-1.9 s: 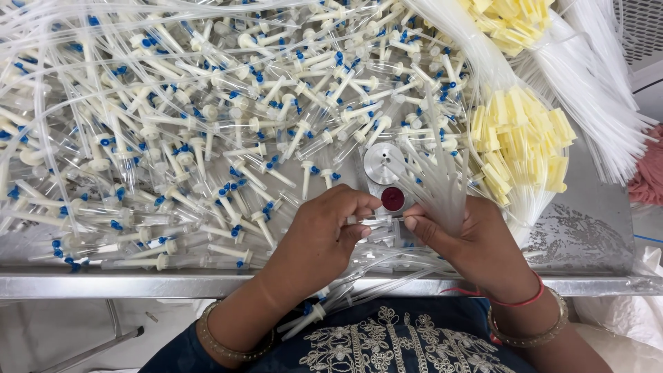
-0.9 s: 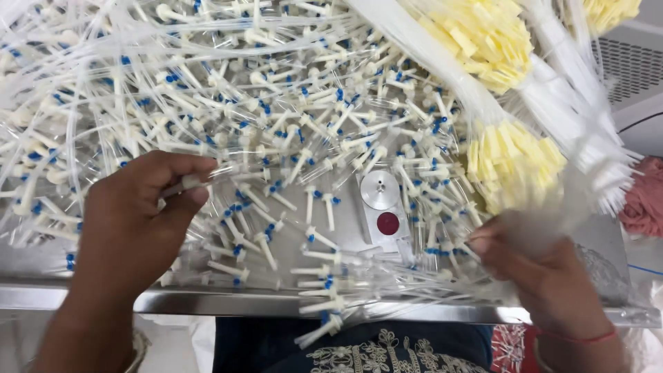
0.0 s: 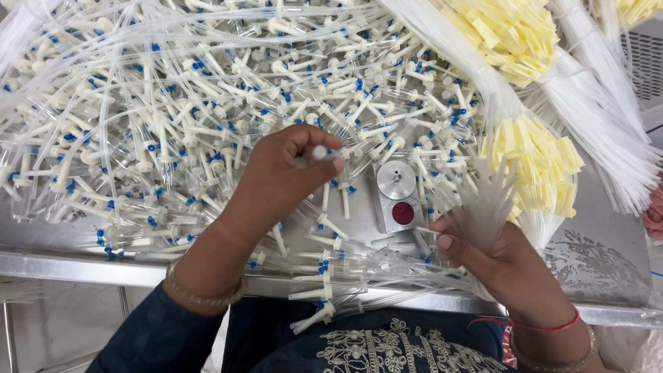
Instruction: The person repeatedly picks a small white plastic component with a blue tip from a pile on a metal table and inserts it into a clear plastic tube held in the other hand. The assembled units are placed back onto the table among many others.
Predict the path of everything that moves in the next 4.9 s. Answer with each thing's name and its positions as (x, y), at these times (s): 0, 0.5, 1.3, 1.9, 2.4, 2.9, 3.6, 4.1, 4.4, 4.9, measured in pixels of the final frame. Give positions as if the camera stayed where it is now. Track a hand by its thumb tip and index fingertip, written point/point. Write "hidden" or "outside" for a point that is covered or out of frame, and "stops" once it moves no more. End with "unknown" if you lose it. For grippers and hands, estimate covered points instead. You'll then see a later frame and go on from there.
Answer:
bundle of clear plastic tubes: (481, 220) (481, 219) (483, 213) (460, 206) (461, 210) (460, 212) (424, 219) (489, 218) (487, 217) (483, 225)
white spike with clear chamber: (321, 154) (325, 159) (322, 200) (322, 202) (325, 214) (323, 204) (347, 248) (362, 251) stops
white blue-tipped spike with clear chamber: hidden hidden (348, 152) (346, 155) (354, 161) (347, 158) (362, 209) (377, 216) stops
left hand: (345, 167)/(345, 142) (337, 168)/(328, 160) (338, 158)/(346, 150) (330, 153)/(341, 155) (339, 168)/(347, 168) (329, 148)/(336, 162) (371, 212)/(368, 204) (381, 216)/(383, 210) (380, 217)/(380, 210) (388, 223)/(385, 214)
right hand: (447, 241)/(439, 231) (446, 240)/(438, 228) (445, 233)/(439, 222) (442, 221)/(438, 211) (441, 227)/(437, 218) (440, 227)/(436, 220) (425, 241)/(433, 230) (448, 234)/(440, 233) (447, 233)/(438, 232) (441, 238)/(438, 236)

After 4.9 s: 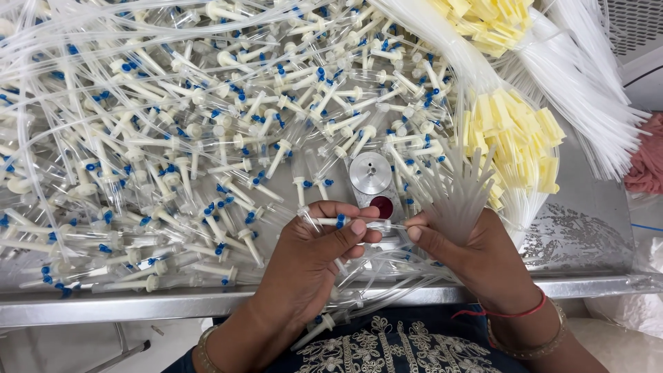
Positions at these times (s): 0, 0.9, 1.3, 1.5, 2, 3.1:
bundle of clear plastic tubes: (457, 216) (475, 200) (457, 200) (415, 198) (455, 211) (432, 232)
white spike with clear chamber: (336, 261) (292, 195) (270, 162) (294, 202) (348, 230) (352, 240)
left hand: (358, 225)/(355, 214) (332, 190)/(320, 169) (301, 174)/(298, 158) (315, 206)/(295, 184) (366, 249)/(358, 224) (367, 252)/(364, 230)
right hand: (416, 232)/(413, 230) (429, 220)/(433, 215) (433, 218)/(433, 211) (406, 220)/(417, 212) (414, 229)/(414, 229) (400, 244)/(396, 231)

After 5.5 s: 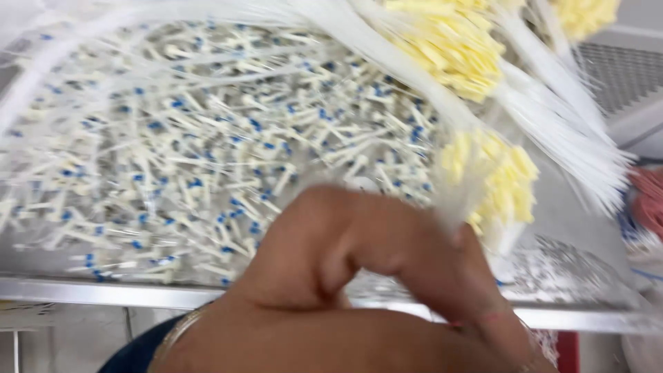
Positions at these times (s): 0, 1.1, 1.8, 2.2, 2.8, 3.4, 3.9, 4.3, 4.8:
bundle of clear plastic tubes: (454, 205) (436, 231) (435, 234) (427, 238) (466, 220) (428, 227) (410, 228) (440, 239) (436, 242)
white spike with clear chamber: hidden (326, 243) (338, 245) (339, 250) hidden hidden hidden hidden hidden
white blue-tipped spike with clear chamber: (269, 201) (269, 201) (269, 201) (269, 201) (269, 201) (271, 181) (307, 237) (313, 246) (315, 251)
left hand: outside/(433, 362) (329, 250)/(342, 228) (341, 254)/(345, 233) (340, 259)/(344, 240) (294, 284)/(300, 284) (283, 204)/(279, 171) (315, 238)/(333, 217) (332, 259)/(340, 234) (328, 263)/(339, 242)
right hand: (410, 240)/(404, 235) (403, 249)/(400, 241) (397, 247)/(394, 246) (390, 251)/(388, 249) (421, 233)/(412, 231) (395, 239)/(395, 232) (395, 248)/(396, 238) (403, 248)/(399, 248) (395, 251)/(396, 251)

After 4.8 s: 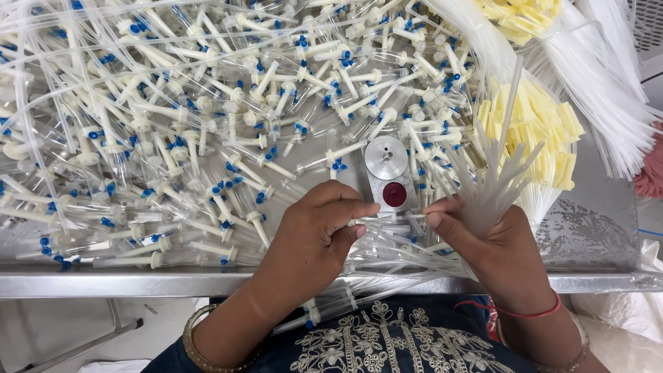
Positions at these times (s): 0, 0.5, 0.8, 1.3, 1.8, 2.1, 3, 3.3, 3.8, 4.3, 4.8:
bundle of clear plastic tubes: (483, 210) (484, 209) (535, 190) (439, 188) (458, 185) (470, 188) (469, 192) (465, 193) (516, 190) (523, 202) (575, 230)
white blue-tipped spike with clear chamber: (360, 221) (353, 234) hidden hidden hidden hidden hidden hidden hidden hidden hidden
white blue-tipped spike with clear chamber: (331, 155) (331, 155) (339, 146) (341, 180) (354, 203) (360, 208) (360, 209) (360, 213) hidden hidden hidden
left hand: (362, 231)/(377, 208) (362, 251)/(370, 235) (336, 171)/(337, 150) (361, 188)/(353, 177) (365, 212)/(365, 200) (364, 215)/(371, 203) (361, 216)/(367, 205) (366, 220)/(374, 207) (331, 310)/(334, 261) (356, 288)/(374, 246) (350, 283)/(352, 271)
right hand: (434, 219)/(433, 219) (438, 220)/(436, 218) (491, 193)/(484, 188) (427, 204)/(431, 191) (423, 207)/(424, 204) (427, 209)/(423, 207) (425, 210)/(421, 210) (426, 211)/(421, 211) (467, 187)/(453, 178) (475, 195)/(457, 185) (554, 225)/(507, 206)

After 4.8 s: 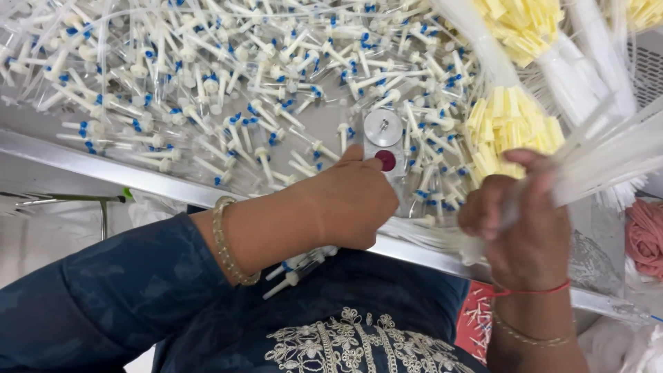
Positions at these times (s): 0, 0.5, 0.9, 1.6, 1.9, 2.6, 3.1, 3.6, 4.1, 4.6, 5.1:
bundle of clear plastic tubes: (565, 181) (588, 164) (578, 143) (500, 144) (489, 132) (501, 152) (495, 147) (466, 142) (487, 147) (454, 170) (427, 159)
white spike with clear chamber: hidden hidden hidden hidden hidden hidden hidden hidden (275, 113) (359, 156) (358, 159)
left hand: (357, 231)/(360, 223) (340, 264)/(350, 235) (345, 259)/(361, 228) (342, 68)/(335, 22) (353, 73)/(342, 71) (264, 66)/(222, 18) (210, 47)/(207, 31) (279, 143)/(292, 108) (290, 117)/(289, 97) (366, 169)/(369, 144) (366, 169)/(367, 142)
right hand: (548, 176)/(509, 163) (584, 152)/(549, 175) (546, 149)/(525, 156) (466, 152)/(462, 154) (455, 142)/(451, 143) (467, 151)/(464, 153) (447, 159)/(450, 158) (430, 158)/(438, 162) (446, 155)/(447, 154) (423, 180)/(419, 174) (413, 172)/(413, 161)

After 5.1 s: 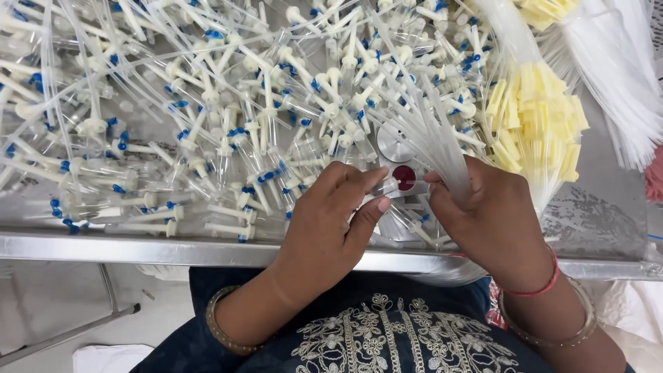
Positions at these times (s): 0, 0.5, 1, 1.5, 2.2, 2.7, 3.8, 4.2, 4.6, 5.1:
bundle of clear plastic tubes: (451, 171) (451, 175) (423, 173) (475, 188) (471, 193) (482, 184) (501, 184) (440, 171) (454, 179) (462, 192)
white spike with clear chamber: (375, 193) (373, 189) (370, 195) (376, 204) (377, 209) (376, 213) (348, 272) (338, 292) stops
white spike with clear chamber: hidden hidden hidden hidden hidden hidden (390, 214) (374, 206) (373, 208) (380, 213)
left hand: (385, 204)/(382, 171) (375, 204)/(379, 168) (379, 208)/(379, 182) (382, 218)/(387, 190) (382, 223)/(388, 197) (380, 229)/(389, 206) (400, 225)/(387, 209) (385, 219)/(388, 193) (386, 219)/(391, 192) (387, 226)/(396, 199)
right hand: (436, 189)/(434, 173) (433, 187)/(435, 172) (422, 199)/(427, 185) (436, 200)/(428, 198) (426, 208)/(426, 204) (442, 200)/(436, 197) (457, 197)/(446, 182) (433, 196)/(440, 186) (431, 205)/(435, 195) (425, 210)/(428, 208)

